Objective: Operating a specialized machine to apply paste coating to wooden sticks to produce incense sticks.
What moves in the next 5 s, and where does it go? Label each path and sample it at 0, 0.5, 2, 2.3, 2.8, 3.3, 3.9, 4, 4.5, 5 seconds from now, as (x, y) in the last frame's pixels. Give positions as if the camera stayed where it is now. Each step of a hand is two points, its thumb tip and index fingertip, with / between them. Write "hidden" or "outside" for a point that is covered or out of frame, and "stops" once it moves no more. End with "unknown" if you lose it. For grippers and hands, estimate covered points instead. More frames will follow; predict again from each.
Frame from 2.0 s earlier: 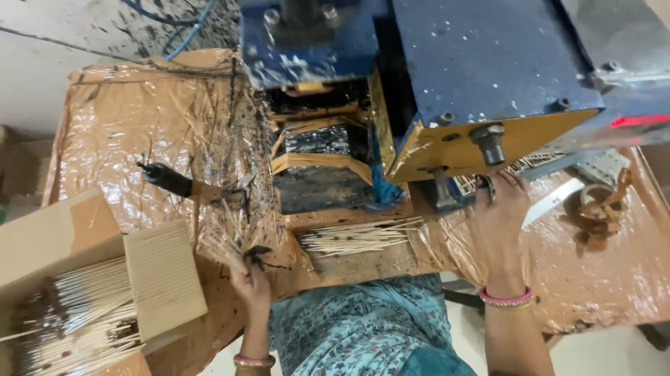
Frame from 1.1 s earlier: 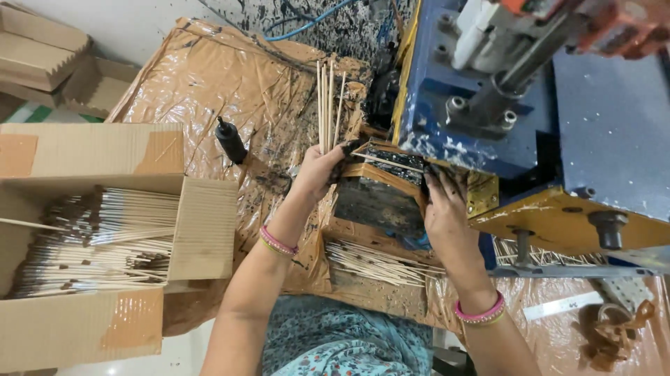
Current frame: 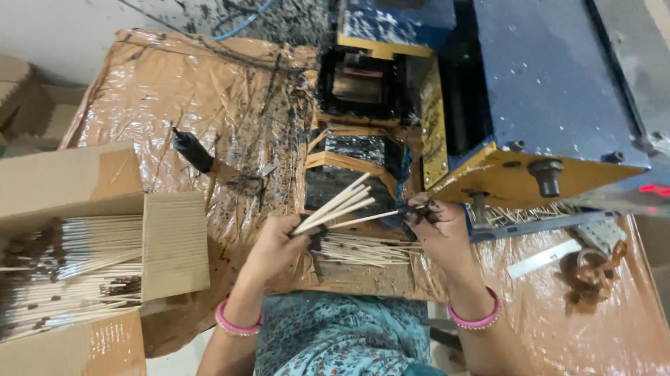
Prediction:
small bunch of wooden sticks: (335, 205) (277, 91) (272, 93) (275, 101) (300, 214) (267, 97) (268, 97) (251, 124) (347, 208) (283, 95)
single wooden stick: (372, 217) (340, 141) hidden hidden hidden hidden hidden hidden hidden hidden
single wooden stick: hidden hidden hidden hidden hidden (337, 142) (346, 138) (375, 151) hidden hidden
single wooden stick: hidden hidden hidden hidden hidden hidden hidden hidden (366, 219) (345, 140)
left hand: (309, 234)/(313, 234) (294, 131)/(297, 137) (295, 128)/(302, 134) (298, 132)/(303, 142) (293, 231)/(296, 231) (292, 134)/(293, 146) (292, 134)/(299, 138) (272, 157)/(280, 156) (321, 236)/(316, 236) (298, 129)/(304, 139)
right hand: (410, 214)/(409, 206) (391, 168)/(379, 146) (394, 167)/(380, 146) (394, 156)/(389, 146) (439, 221)/(447, 204) (383, 162)/(371, 150) (402, 162)/(394, 151) (430, 180)/(428, 171) (405, 219)/(404, 206) (393, 164)/(383, 144)

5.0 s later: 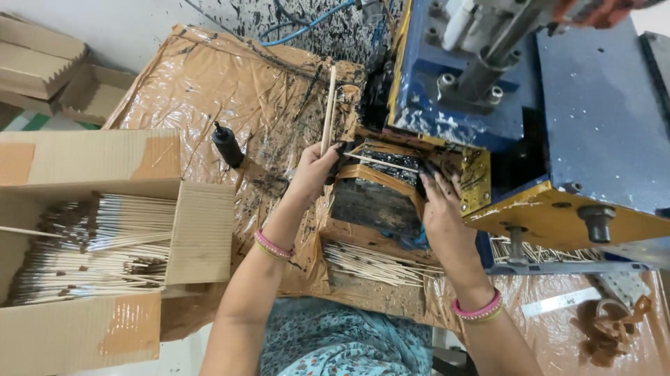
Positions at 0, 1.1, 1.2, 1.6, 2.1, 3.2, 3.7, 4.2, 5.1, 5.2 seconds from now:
small bunch of wooden sticks: (329, 112) (374, 240) (351, 199) (334, 109) (312, 132) (341, 108) (288, 139) (392, 220) (332, 107) (301, 123)
single wooden stick: hidden hidden (384, 225) (382, 159) (403, 175) hidden hidden hidden hidden hidden
single wooden stick: hidden hidden hidden hidden hidden (384, 157) (433, 163) hidden hidden hidden
single wooden stick: hidden hidden hidden hidden hidden hidden hidden (404, 231) (383, 154) (412, 171)
left hand: (338, 145)/(342, 156) (346, 253)/(340, 254) (327, 221)/(325, 231) (337, 142)/(340, 154) (312, 165)/(320, 172) (340, 142)/(347, 147) (302, 168)/(310, 159) (356, 237)/(346, 244) (335, 143)/(341, 153) (309, 164)/(320, 167)
right hand: (429, 194)/(421, 173) (407, 254)/(407, 245) (423, 234)/(424, 226) (434, 193)/(421, 171) (457, 212)/(453, 208) (432, 194)/(424, 169) (489, 226)/(489, 234) (432, 236)/(433, 229) (436, 182)/(431, 171) (462, 212)/(463, 208)

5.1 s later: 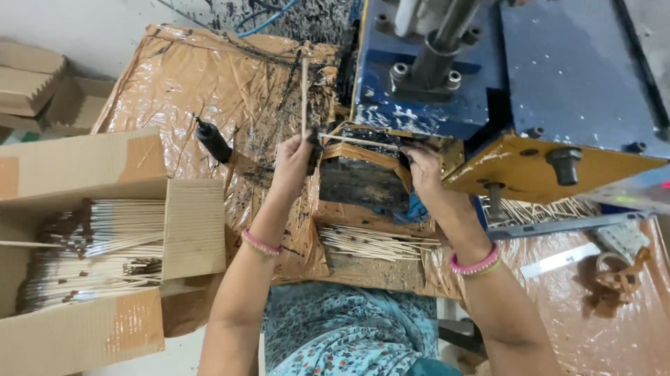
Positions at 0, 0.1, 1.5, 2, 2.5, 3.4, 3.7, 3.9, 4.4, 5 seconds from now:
small bunch of wooden sticks: (305, 100) (275, 120) hidden hidden hidden hidden hidden hidden hidden hidden
large bundle of wooden sticks: hidden hidden hidden hidden (52, 165) (303, 205) (269, 112) (293, 89) (300, 96) (281, 198)
single wooden stick: (361, 142) (392, 156) hidden hidden hidden hidden hidden hidden hidden hidden
single wooden stick: hidden hidden hidden hidden hidden (383, 222) (353, 157) (369, 138) hidden hidden
left hand: (312, 136)/(320, 146) (289, 160)/(300, 162) (293, 124)/(282, 139) (106, 240)/(107, 233) (41, 214)/(11, 194) (330, 234)/(331, 212) (302, 158)/(300, 140) (314, 134)/(314, 124) (320, 143)/(323, 129) (316, 233)/(319, 220)
right hand: (416, 164)/(410, 154) (445, 191)/(445, 187) (416, 162)/(406, 152) unknown

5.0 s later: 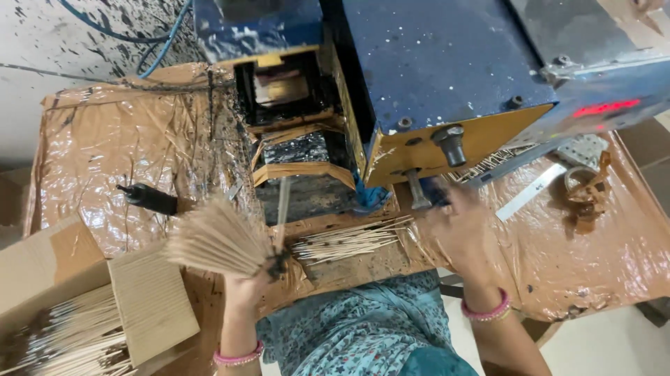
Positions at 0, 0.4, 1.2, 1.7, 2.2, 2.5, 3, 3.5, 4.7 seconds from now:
large bundle of wooden sticks: (222, 240) (201, 172) (192, 146) (299, 227) (195, 116) (198, 121) (178, 222) (205, 190) (234, 232)
single wooden stick: hidden (302, 194) (299, 154) hidden hidden hidden hidden hidden hidden
single wooden stick: hidden hidden hidden (343, 219) (295, 142) hidden hidden hidden hidden
left hand: (272, 261)/(271, 247) (241, 217)/(238, 191) (241, 173)/(232, 157) (296, 253)/(291, 225) (241, 156)/(239, 147) (247, 159)/(246, 149) (229, 234)/(218, 221) (248, 223)/(246, 211) (269, 249)/(263, 231)
right hand: (431, 204)/(432, 184) (361, 190)/(350, 172) (358, 161)/(349, 150) (370, 221)/(362, 197) (342, 145)/(330, 136) (363, 157)/(353, 145) (465, 178)/(466, 166) (347, 191)/(342, 179) (423, 203)/(422, 189)

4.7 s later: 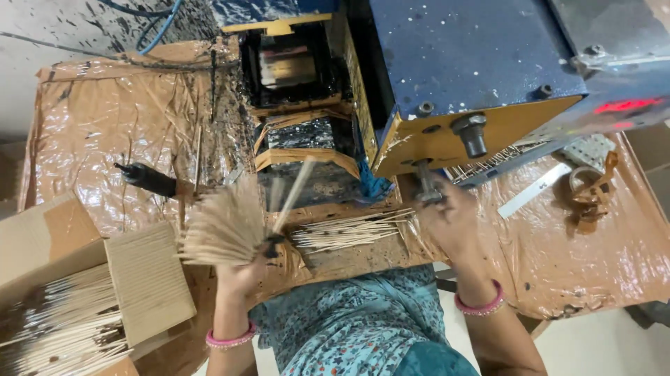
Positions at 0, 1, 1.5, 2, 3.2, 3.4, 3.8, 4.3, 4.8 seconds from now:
large bundle of wooden sticks: (228, 228) (191, 112) (182, 216) (174, 130) (271, 210) (209, 168) (183, 98) (174, 155) (282, 233)
single wooden stick: hidden hidden hidden hidden (332, 196) (314, 186) (291, 129) (332, 144) hidden
left hand: (264, 245)/(258, 226) (242, 151)/(240, 142) (231, 233)/(229, 223) (223, 177)/(216, 150) (288, 242)/(283, 222) (253, 206)/(255, 195) (233, 143)/(233, 131) (228, 181)/(223, 164) (264, 237)/(278, 201)
right hand: (424, 203)/(424, 188) (353, 143)/(350, 132) (456, 184)/(463, 169) (345, 146)/(345, 132) (393, 203)/(391, 178) (369, 170)/(365, 163) (355, 139)/(337, 124) (403, 161)/(403, 154) (374, 197)/(366, 176)

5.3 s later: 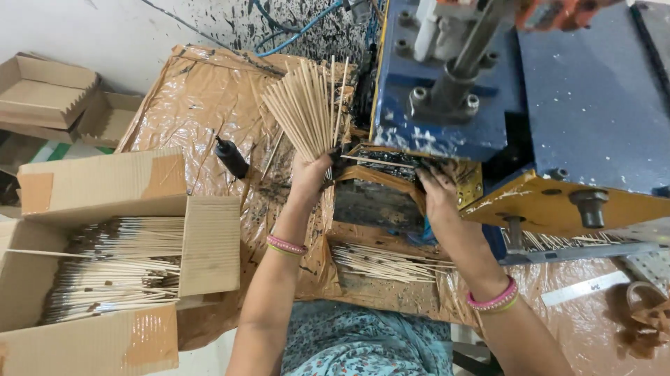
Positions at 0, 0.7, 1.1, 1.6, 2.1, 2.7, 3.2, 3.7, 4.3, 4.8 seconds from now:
large bundle of wooden sticks: (306, 112) (266, 190) (310, 182) (311, 109) (287, 150) (329, 206) (290, 231) (312, 254) (313, 115) (311, 119)
single wooden stick: hidden hidden (386, 223) (386, 159) (420, 171) hidden hidden hidden hidden hidden
single wooden stick: hidden hidden hidden hidden hidden hidden hidden (373, 249) (385, 157) hidden
left hand: (327, 159)/(327, 147) (300, 217)/(306, 206) (323, 227)/(331, 209) (334, 159)/(334, 146) (316, 187)/(316, 173) (337, 240)/(342, 214) (308, 241)/(302, 232) (327, 269)/(330, 252) (335, 158)/(337, 146) (335, 158)/(338, 148)
right hand: (429, 185)/(419, 169) (529, 249)/(535, 243) (438, 229)/(436, 216) (433, 186)/(423, 166) (482, 214)/(481, 211) (432, 227)/(432, 211) (374, 270)/(371, 253) (400, 243)/(402, 234) (438, 178)/(423, 164) (433, 183)/(434, 167)

